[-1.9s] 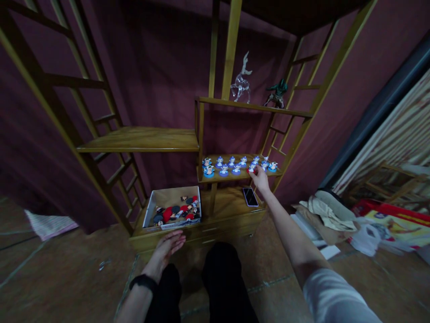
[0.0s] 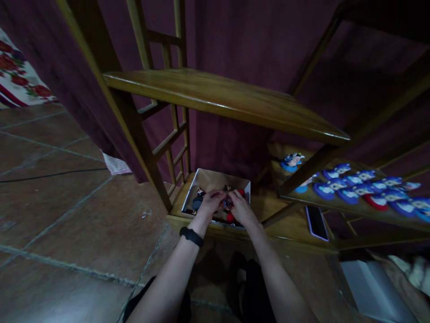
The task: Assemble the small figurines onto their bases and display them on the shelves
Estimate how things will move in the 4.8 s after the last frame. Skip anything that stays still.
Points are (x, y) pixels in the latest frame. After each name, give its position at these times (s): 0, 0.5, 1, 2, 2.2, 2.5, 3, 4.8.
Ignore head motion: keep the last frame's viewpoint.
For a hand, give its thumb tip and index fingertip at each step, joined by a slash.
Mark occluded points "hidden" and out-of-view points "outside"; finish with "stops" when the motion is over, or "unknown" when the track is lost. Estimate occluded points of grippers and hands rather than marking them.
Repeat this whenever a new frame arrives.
small white figurine piece: hidden (201, 182) (200, 181) (206, 183) (208, 183) (224, 193) (239, 203) hidden
left hand: (226, 196)/(225, 194) (202, 186)/(200, 181) (201, 184)/(199, 180) (207, 187)/(205, 181) (209, 189)/(206, 182) (225, 199)/(223, 192) (212, 194)/(212, 191) (202, 190)/(202, 185)
right hand: (232, 205)/(225, 200) (236, 189)/(233, 186) (220, 200)/(217, 196) (231, 195)/(226, 193) (236, 195)/(232, 193) (224, 196)/(221, 194) (238, 203)/(236, 200) (225, 198)/(222, 196)

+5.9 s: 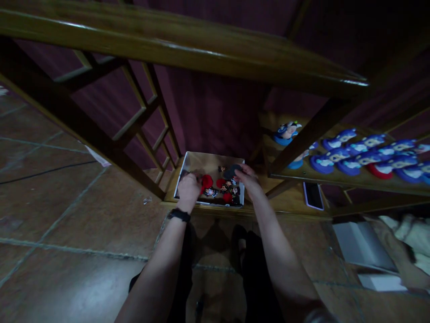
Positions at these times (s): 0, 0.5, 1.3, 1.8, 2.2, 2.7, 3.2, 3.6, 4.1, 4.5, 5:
smiling black-haired figurine: hidden hidden (224, 185) (227, 178) (224, 179) (224, 180) (223, 182) (220, 174) (221, 174) (222, 175) (225, 178)
dark round base: (234, 170) (203, 169) (211, 175) (215, 174) (215, 174) (216, 176) (215, 181) (215, 182) stops
left hand: (202, 180)/(201, 177) (206, 172)/(203, 172) (213, 177)/(211, 176) (220, 179)/(221, 177) (218, 181)/(220, 180) (214, 183)/(218, 184) (217, 186)/(219, 189) (216, 182)/(214, 181) (219, 178)/(217, 180) (219, 181)/(216, 182) (228, 190)/(225, 175)
right hand: (235, 170)/(235, 165) (233, 179)/(231, 180) (221, 186)/(222, 184) (224, 178)/(224, 176) (223, 181)/(222, 176) (221, 182)/(220, 177) (222, 184)/(219, 178) (221, 179)/(223, 171) (220, 180)/(219, 178) (219, 183)/(218, 179) (226, 186)/(223, 179)

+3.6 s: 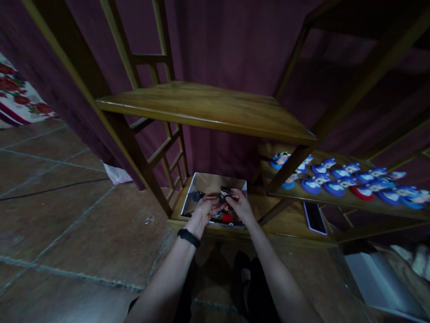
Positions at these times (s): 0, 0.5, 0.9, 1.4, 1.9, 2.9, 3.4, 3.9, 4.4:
smiling black-haired figurine: (225, 193) (226, 194) (227, 194) (230, 196) (234, 209) (254, 260) (259, 89) (279, 80) (278, 88)
dark round base: (221, 201) (223, 203) (224, 203) (224, 202) (229, 217) (249, 272) (262, 118) (277, 101) (274, 106)
left hand: (222, 200)/(220, 199) (224, 197)/(223, 199) (224, 199)/(222, 201) (232, 208)/(230, 194) (227, 221)/(231, 204) (254, 284)/(253, 257) (290, 141)/(263, 111) (301, 101)/(282, 92) (291, 113)/(279, 103)
right hand: (227, 198)/(228, 191) (225, 198)/(225, 197) (225, 201)/(224, 198) (231, 204)/(229, 198) (233, 216)/(233, 205) (273, 290)/(262, 253) (265, 279)/(256, 262) (246, 266)/(242, 262) (242, 265)/(235, 262)

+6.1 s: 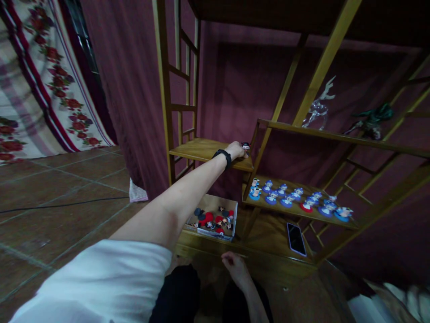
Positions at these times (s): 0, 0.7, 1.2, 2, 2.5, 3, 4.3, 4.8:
black-haired figurine in red: hidden hidden hidden (218, 210) (229, 207) (231, 206) (223, 206) (223, 207)
dark round base: hidden hidden hidden (198, 206) (201, 209) (203, 212) (216, 204) (216, 206)
left hand: (249, 158)/(246, 152) (207, 202)/(207, 198) (205, 203)/(205, 199) (217, 209)/(216, 209) (205, 212)/(208, 212) (199, 210)/(200, 209) (217, 207)/(215, 207) (217, 206)/(214, 207)
right hand: (224, 259)/(221, 259) (231, 233)/(227, 230) (228, 225)/(224, 221) (216, 212)/(218, 208) (228, 207)/(230, 204) (231, 205)/(234, 203) (222, 206)/(224, 202) (220, 208)/(223, 202)

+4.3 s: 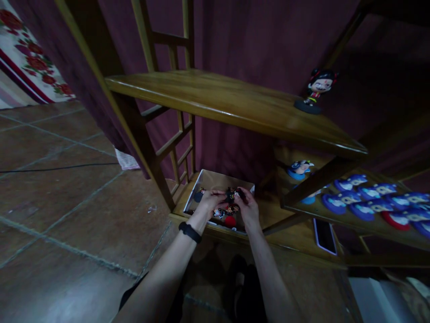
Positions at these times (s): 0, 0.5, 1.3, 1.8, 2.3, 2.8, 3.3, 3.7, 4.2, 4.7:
black-haired figurine in red: (238, 195) (238, 196) (236, 197) (235, 198) (236, 198) (246, 198) (244, 200) (246, 199) (238, 197) (236, 197)
dark round base: (229, 196) (229, 199) (226, 200) (227, 202) (230, 204) hidden hidden hidden hidden (232, 207)
left hand: (229, 196)/(225, 194) (229, 194)/(224, 196) (230, 195)/(225, 198) (230, 198)/(225, 199) (229, 198)/(232, 193) (237, 209)/(241, 196) (237, 210)/(241, 199) (235, 207)/(242, 197) (235, 204)/(237, 198) (236, 201)/(234, 200)
right hand: (237, 196)/(239, 188) (234, 198)/(238, 189) (233, 200)/(235, 191) (234, 203)/(234, 192) (236, 200)/(238, 194) (242, 202)/(244, 197) (241, 202)/(241, 201) (240, 201)/(241, 198) (239, 200)/(239, 198) (237, 201)/(237, 200)

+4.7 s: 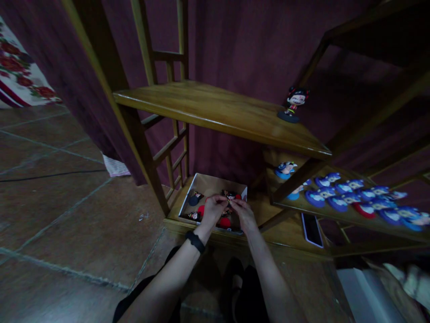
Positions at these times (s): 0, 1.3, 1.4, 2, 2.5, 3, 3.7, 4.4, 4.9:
black-haired figurine in red: (230, 198) (230, 198) (231, 198) (231, 198) (229, 196) (230, 197) (229, 198) (233, 201) (238, 204)

